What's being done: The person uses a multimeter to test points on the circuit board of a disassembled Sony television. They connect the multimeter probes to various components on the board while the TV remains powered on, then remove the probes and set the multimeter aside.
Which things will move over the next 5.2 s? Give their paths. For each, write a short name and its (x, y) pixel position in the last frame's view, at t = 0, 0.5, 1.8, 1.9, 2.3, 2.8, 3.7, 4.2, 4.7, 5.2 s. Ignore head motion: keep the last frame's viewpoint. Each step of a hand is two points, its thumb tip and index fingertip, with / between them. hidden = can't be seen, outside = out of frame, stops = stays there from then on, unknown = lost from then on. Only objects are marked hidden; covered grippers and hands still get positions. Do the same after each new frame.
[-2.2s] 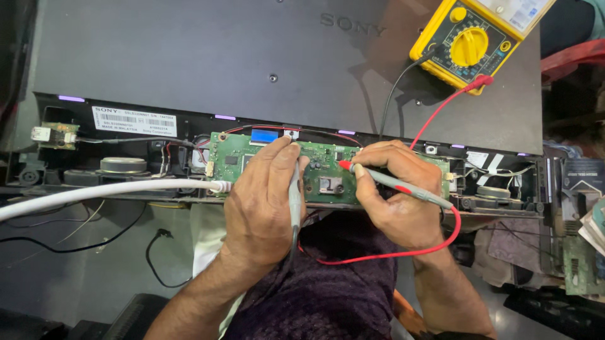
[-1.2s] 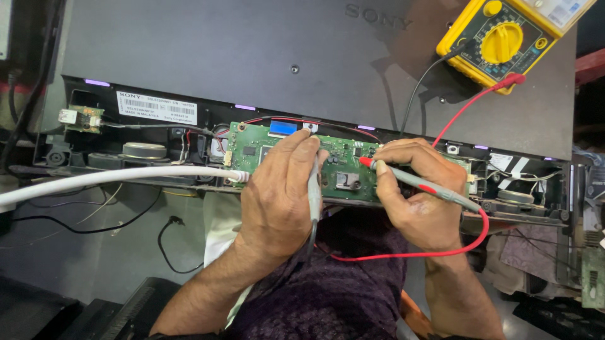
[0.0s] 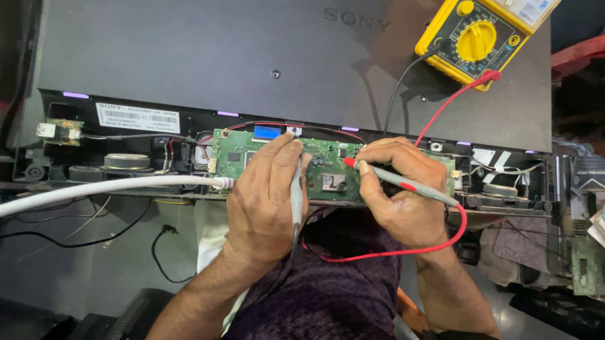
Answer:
grey multimeter probe with red tip and red lead: (402, 181) (414, 180) (404, 180) (404, 180) (402, 181) stops

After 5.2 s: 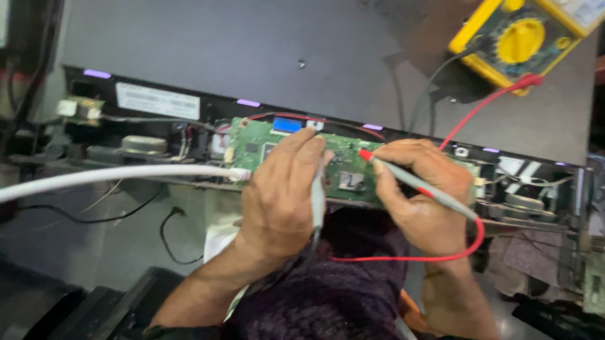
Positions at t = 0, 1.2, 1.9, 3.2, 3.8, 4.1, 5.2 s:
right hand: (379, 163)/(380, 153) (391, 159)/(394, 151) (382, 165)/(383, 152) (377, 164)/(378, 150) (375, 164)/(377, 152) (375, 164)/(376, 152) (381, 164)/(380, 152)

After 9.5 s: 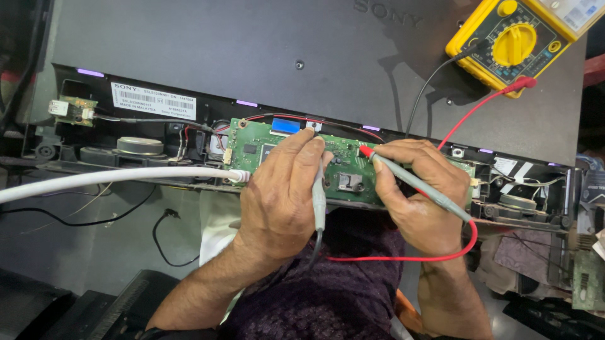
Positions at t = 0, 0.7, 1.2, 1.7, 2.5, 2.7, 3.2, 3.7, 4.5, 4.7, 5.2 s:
grey multimeter probe with red tip and red lead: (417, 183) (417, 183) (418, 185) (416, 184) (427, 186) (424, 186) (421, 186) (421, 186) (420, 184) (419, 184) (442, 187)
right hand: (376, 160)/(379, 149) (377, 161)/(378, 150) (379, 161)/(380, 148) (377, 161)/(378, 147) (386, 161)/(387, 151) (384, 162)/(384, 152) (382, 162)/(382, 151) (381, 163)/(383, 151) (380, 160)/(381, 150) (380, 161)/(381, 150) (404, 158)/(408, 148)

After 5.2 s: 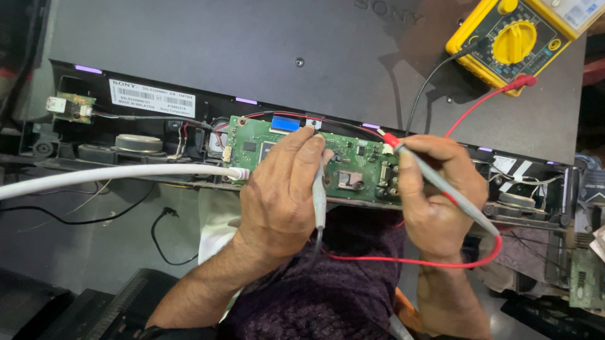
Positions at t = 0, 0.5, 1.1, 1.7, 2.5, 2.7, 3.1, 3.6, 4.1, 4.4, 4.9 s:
grey multimeter probe with red tip and red lead: (442, 185) (446, 190) (439, 173) (432, 174) stops
right hand: (404, 156)/(408, 146) (409, 157)/(417, 149) (393, 154)/(396, 144) (389, 156)/(391, 146) stops

